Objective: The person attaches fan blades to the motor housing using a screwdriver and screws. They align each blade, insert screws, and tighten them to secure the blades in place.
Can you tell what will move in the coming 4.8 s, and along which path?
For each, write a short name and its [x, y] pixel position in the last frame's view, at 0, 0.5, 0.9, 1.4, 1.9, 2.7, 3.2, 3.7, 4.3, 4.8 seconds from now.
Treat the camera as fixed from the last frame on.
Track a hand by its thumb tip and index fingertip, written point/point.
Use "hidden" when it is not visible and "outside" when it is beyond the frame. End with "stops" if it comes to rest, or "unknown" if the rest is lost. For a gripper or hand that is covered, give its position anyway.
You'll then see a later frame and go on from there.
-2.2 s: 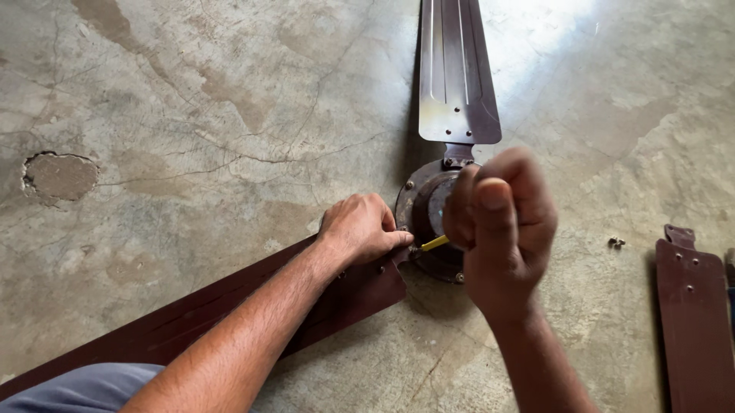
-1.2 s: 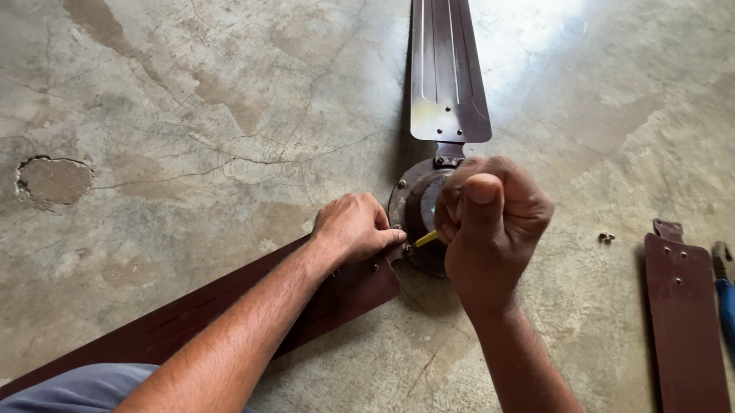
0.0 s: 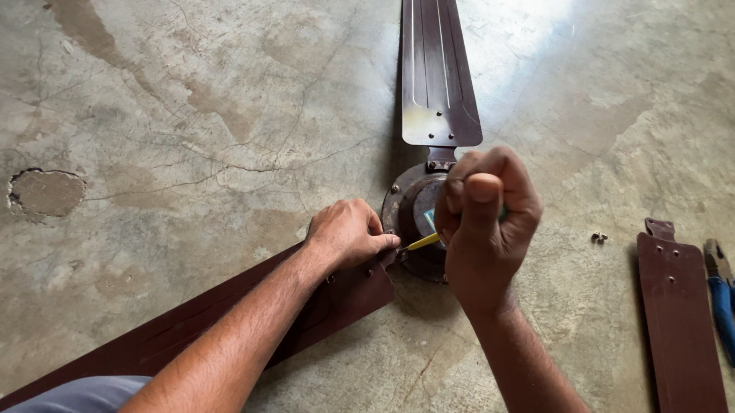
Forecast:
left hand: [395, 243]/[376, 243] [395, 244]/[375, 242] [396, 244]/[377, 243] [397, 244]/[377, 243] [397, 245]/[378, 242] [395, 244]/[375, 244] [395, 244]/[376, 242] [399, 245]/[377, 245] [395, 243]/[376, 242] [403, 264]/[375, 242]
right hand: [490, 191]/[468, 210] [464, 181]/[451, 191] [542, 185]/[479, 233] [504, 188]/[460, 215] [450, 194]/[488, 197] [512, 191]/[451, 221] [526, 186]/[474, 228] [501, 207]/[445, 224] [462, 186]/[454, 225] [501, 187]/[477, 234]

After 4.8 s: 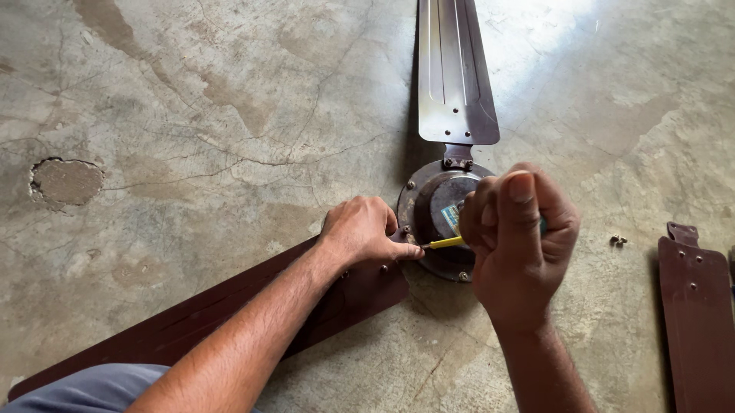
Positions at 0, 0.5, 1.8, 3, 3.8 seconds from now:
green-handled screwdriver with yellow shaft: [462, 241] [461, 230] [456, 239] [475, 225] [465, 229]
left hand: [416, 260]/[387, 238] [413, 260]/[388, 239] [421, 254]/[415, 251] [424, 255]/[411, 249] [425, 255]/[409, 249]
right hand: [527, 185]/[498, 233] [539, 162]/[486, 197] [531, 175]/[483, 208] [548, 175]/[509, 196] [540, 178]/[507, 218]

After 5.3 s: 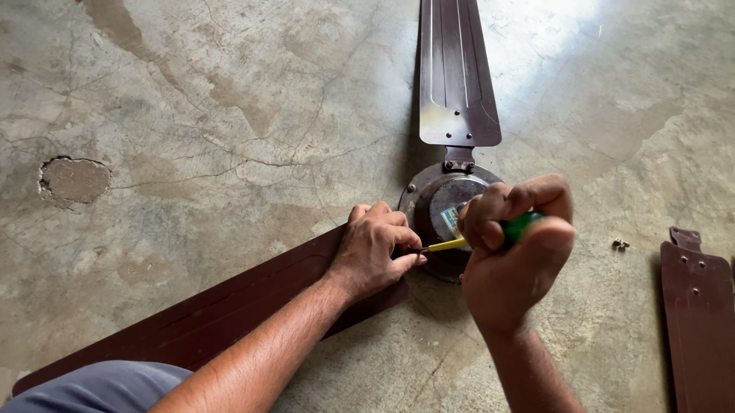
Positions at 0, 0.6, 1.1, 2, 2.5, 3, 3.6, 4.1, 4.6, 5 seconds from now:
green-handled screwdriver with yellow shaft: [469, 241] [467, 242] [466, 249] [464, 249] [492, 257] [467, 255] [474, 248] [477, 242] [479, 240] [485, 238]
right hand: [569, 222]/[515, 216] [588, 196]/[516, 213] [543, 213]/[513, 224] [524, 207]/[519, 217] [606, 270]/[525, 217] [514, 270]/[484, 246] [543, 234]/[488, 200] [495, 219]/[513, 187] [492, 233]/[518, 207] [520, 229]/[538, 204]

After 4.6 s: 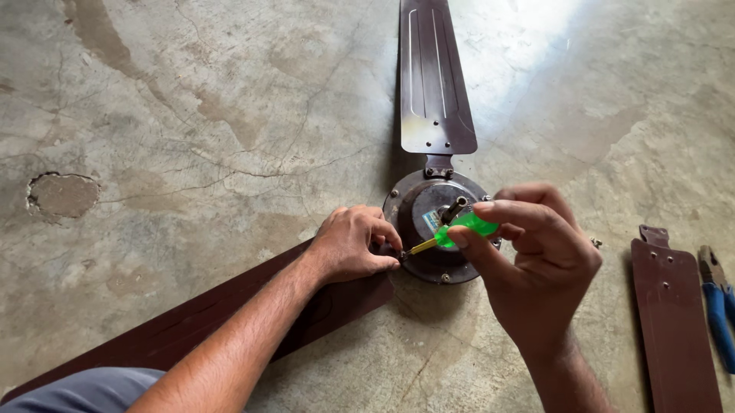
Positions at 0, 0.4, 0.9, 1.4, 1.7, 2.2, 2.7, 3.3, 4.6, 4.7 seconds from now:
green-handled screwdriver with yellow shaft: [446, 237] [451, 235] [460, 238] [465, 232] [464, 232] [457, 231] [452, 237] [479, 233] [456, 268] [482, 309]
small metal screw: [403, 255] [402, 254] [400, 259] [403, 255] [402, 254] [402, 255] [402, 258] [401, 258] [403, 239] [403, 238]
left hand: [394, 267]/[394, 254] [394, 267]/[392, 250] [381, 259]/[372, 236] [363, 239]/[362, 232] [363, 239]/[362, 233] [361, 238]/[362, 234] [361, 240]/[362, 235] [366, 244]/[365, 232] [400, 244]/[400, 239] [401, 242]/[400, 237]
right hand: [458, 230]/[479, 205] [482, 226]/[496, 201] [491, 222]/[506, 202] [492, 217]/[510, 191] [490, 212]/[507, 186] [477, 214]/[498, 175] [480, 231]/[496, 203] [517, 212]/[526, 184] [454, 218]/[436, 210] [447, 225]/[427, 219]

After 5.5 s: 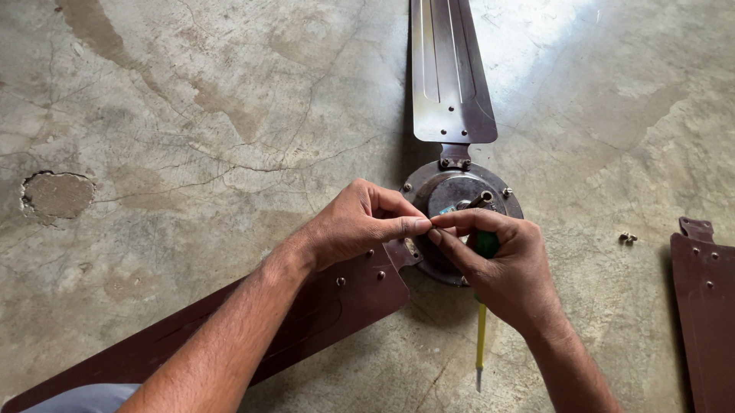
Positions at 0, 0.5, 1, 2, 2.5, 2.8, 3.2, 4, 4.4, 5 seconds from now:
green-handled screwdriver with yellow shaft: [482, 301] [527, 321] [514, 371] [492, 344] [486, 335] [490, 309] [506, 246] [493, 199] [490, 192] [482, 197]
small metal screw: [432, 225] [431, 274] [419, 342] [408, 314] stops
left hand: [425, 228]/[426, 228] [406, 201]/[396, 207] [389, 277]/[392, 270] [396, 300]/[395, 290] [406, 304]/[398, 288] [426, 275]/[433, 275] [429, 297]/[444, 293] [395, 213]/[390, 209] [393, 228]/[393, 227] [394, 231]/[395, 225]
right hand: [439, 235]/[434, 226] [437, 276]/[431, 268] [420, 341]/[421, 331] [418, 317]/[416, 307] [415, 306]/[422, 304] [446, 252]/[446, 262] [546, 153]/[526, 185] [527, 175]/[549, 138] [523, 175]/[551, 147] [514, 182]/[546, 143]

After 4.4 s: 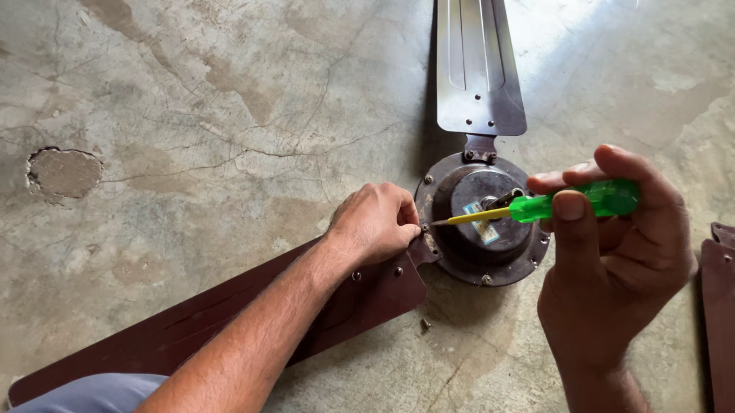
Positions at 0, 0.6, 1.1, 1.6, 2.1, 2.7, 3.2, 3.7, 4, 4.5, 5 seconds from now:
green-handled screwdriver with yellow shaft: [524, 210] [515, 215] [514, 216] [516, 217] [510, 219] [497, 223] [488, 224] [473, 231] [474, 223] [471, 223] [493, 213]
left hand: [409, 232]/[408, 230] [410, 235]/[411, 229] [410, 235]/[413, 231] [410, 235]/[416, 229] [410, 236]/[416, 228] [414, 242]/[421, 229] stops
right hand: [563, 196]/[597, 167] [553, 203]/[590, 162] [556, 205]/[589, 162] [555, 210]/[584, 161] [548, 211]/[578, 164] [522, 227]/[550, 163] [511, 220]/[535, 186] [467, 228]/[501, 198] [484, 215]/[516, 175] [478, 207]/[505, 166] [508, 196]/[558, 146]

